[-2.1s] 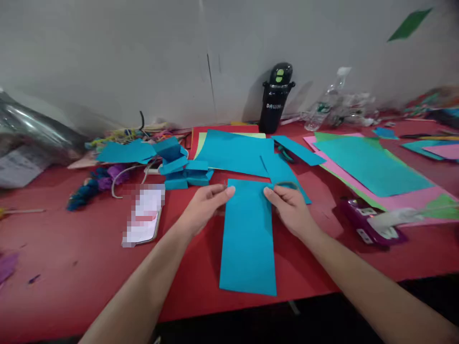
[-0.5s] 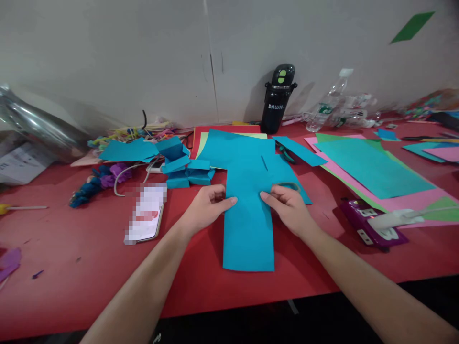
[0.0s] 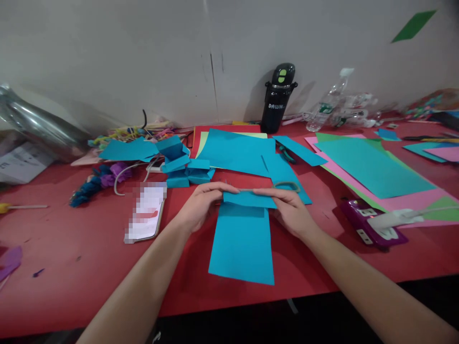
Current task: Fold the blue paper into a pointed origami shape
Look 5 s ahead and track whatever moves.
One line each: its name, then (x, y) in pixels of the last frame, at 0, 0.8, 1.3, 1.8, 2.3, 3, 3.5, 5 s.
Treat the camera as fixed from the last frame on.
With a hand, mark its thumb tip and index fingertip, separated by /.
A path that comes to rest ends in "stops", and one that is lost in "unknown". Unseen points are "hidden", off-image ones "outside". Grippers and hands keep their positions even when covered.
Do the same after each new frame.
blue paper strip: (243, 232) (235, 235) (240, 231) (241, 230) (240, 232) (244, 232) (246, 234) (245, 280)
left hand: (227, 195)/(236, 191) (246, 205)/(248, 198) (243, 204)/(245, 196) (245, 213)/(249, 195) (244, 208)/(249, 197) (245, 212)/(246, 206) (246, 212)/(250, 206) (256, 250)/(262, 251)
right hand: (267, 195)/(254, 192) (250, 209)/(248, 197) (251, 206)/(250, 196) (251, 209)/(247, 203) (251, 215)/(250, 204) (252, 204)/(254, 206) (255, 196)/(257, 204) (282, 255)/(283, 246)

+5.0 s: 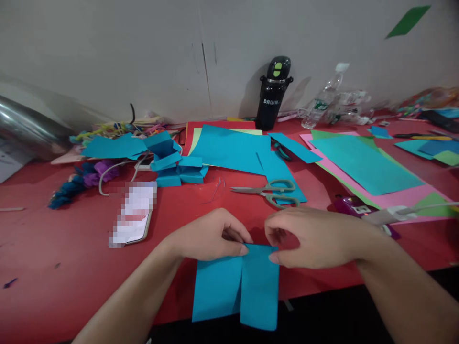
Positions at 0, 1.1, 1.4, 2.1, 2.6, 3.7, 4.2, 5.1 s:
blue paper strip: (238, 284) (242, 236) (247, 244) (253, 231) (235, 187) (238, 199) (248, 210) (248, 212)
left hand: (250, 252)/(256, 252) (241, 215)/(244, 210) (244, 226)/(244, 229) (245, 212)/(237, 227) (228, 191)/(221, 195) (233, 205)/(236, 201) (234, 205)/(245, 214) (241, 206)/(237, 194)
right hand: (277, 256)/(278, 247) (256, 202)/(271, 213) (251, 208)/(267, 216) (251, 200)/(258, 206) (239, 226)/(219, 214) (247, 219)/(245, 221) (254, 207)/(262, 203) (260, 201)/(260, 206)

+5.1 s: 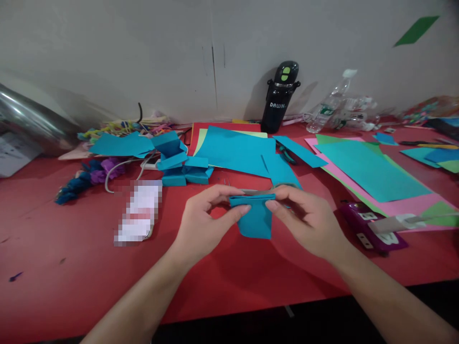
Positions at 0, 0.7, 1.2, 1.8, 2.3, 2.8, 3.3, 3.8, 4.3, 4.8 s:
blue paper strip: (255, 214) (254, 218) (258, 228) (256, 240) (253, 240) (253, 235) (254, 235) stops
left hand: (249, 208)/(245, 195) (243, 212)/(246, 199) (245, 214)/(249, 190) (248, 222)/(259, 218) (250, 217)/(260, 218) (253, 223)/(258, 213) (253, 224)/(260, 212) (254, 223)/(259, 211) (253, 219)/(260, 210) (251, 220)/(261, 212)
right hand: (267, 203)/(268, 208) (275, 225)/(267, 218) (270, 207)/(265, 198) (264, 206)/(261, 204) (261, 207)/(259, 215) (258, 208)/(268, 217) (258, 207)/(271, 218) (257, 208)/(272, 217) (257, 209)/(273, 220) (255, 211)/(271, 219)

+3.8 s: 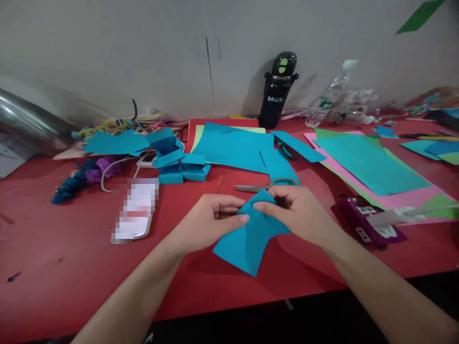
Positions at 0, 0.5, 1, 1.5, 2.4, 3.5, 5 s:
blue paper strip: (252, 232) (251, 235) (251, 235) (254, 240) (257, 245) (253, 210) (247, 202)
left hand: (251, 220)/(256, 208) (250, 216)/(257, 207) (248, 216)/(258, 208) (248, 219)/(258, 210) (252, 226)/(238, 240) (245, 210)/(250, 222) (228, 204)/(240, 197)
right hand: (254, 204)/(270, 213) (254, 206)/(270, 216) (252, 208)/(269, 215) (256, 196)/(263, 207) (250, 209)/(254, 217) (254, 210)/(263, 212) (272, 208)/(257, 202)

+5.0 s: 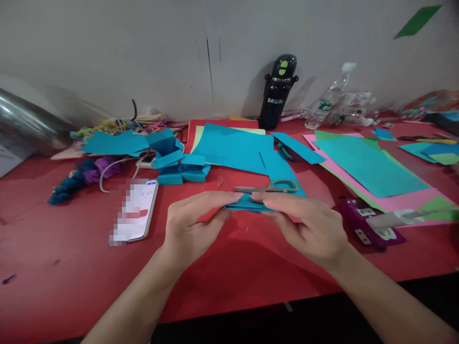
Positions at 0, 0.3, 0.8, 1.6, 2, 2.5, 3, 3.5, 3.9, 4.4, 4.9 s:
blue paper strip: (247, 204) (249, 203) (249, 204) (254, 219) (253, 223) (252, 223) (250, 223) (255, 224) (254, 227) (252, 224) (240, 215)
left hand: (229, 205)/(241, 199) (230, 205)/(242, 200) (229, 205)/(240, 199) (233, 193)/(241, 183) (247, 215)/(248, 204) (246, 213)/(251, 204) (245, 213)/(249, 203) (246, 209)/(249, 207) (246, 211)/(251, 209) (244, 207)/(246, 204) (234, 197)/(233, 192)
right hand: (273, 209)/(257, 204) (273, 208)/(260, 200) (268, 211)/(262, 203) (263, 192)/(254, 183) (258, 196)/(261, 190) (255, 202)/(265, 195) (254, 202)/(265, 194) (258, 195)/(261, 200) (262, 192)/(269, 206) (265, 187)/(274, 209) (256, 189)/(260, 199)

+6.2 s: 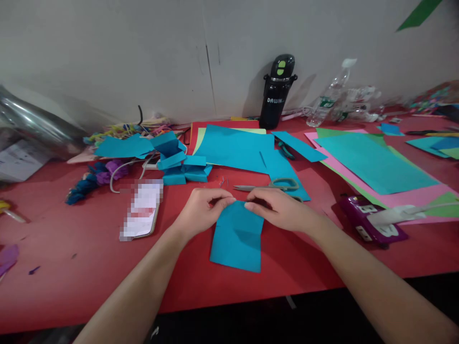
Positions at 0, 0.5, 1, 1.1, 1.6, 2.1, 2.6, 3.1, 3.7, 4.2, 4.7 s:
blue paper strip: (238, 236) (230, 229) (237, 204) (235, 197) (240, 191) (244, 207) (244, 214) (243, 215) (245, 215) (240, 216) (240, 216)
left hand: (235, 199)/(236, 204) (222, 190)/(227, 195) (229, 196)/(216, 207) (228, 193)/(219, 203) (238, 202)/(240, 196) (234, 194)/(237, 191) (234, 195)/(235, 188) (230, 194)/(231, 192) (234, 199)/(231, 188) (228, 195)/(228, 192) (227, 195)/(227, 193)
right hand: (246, 207)/(248, 209) (244, 197)/(250, 205) (261, 181)/(263, 180) (245, 210)/(253, 178) (249, 201)/(245, 197) (246, 197)/(254, 175) (251, 192)/(257, 205) (251, 194)/(251, 200) (253, 192)/(254, 202) (253, 195)/(247, 193) (252, 195)/(247, 194)

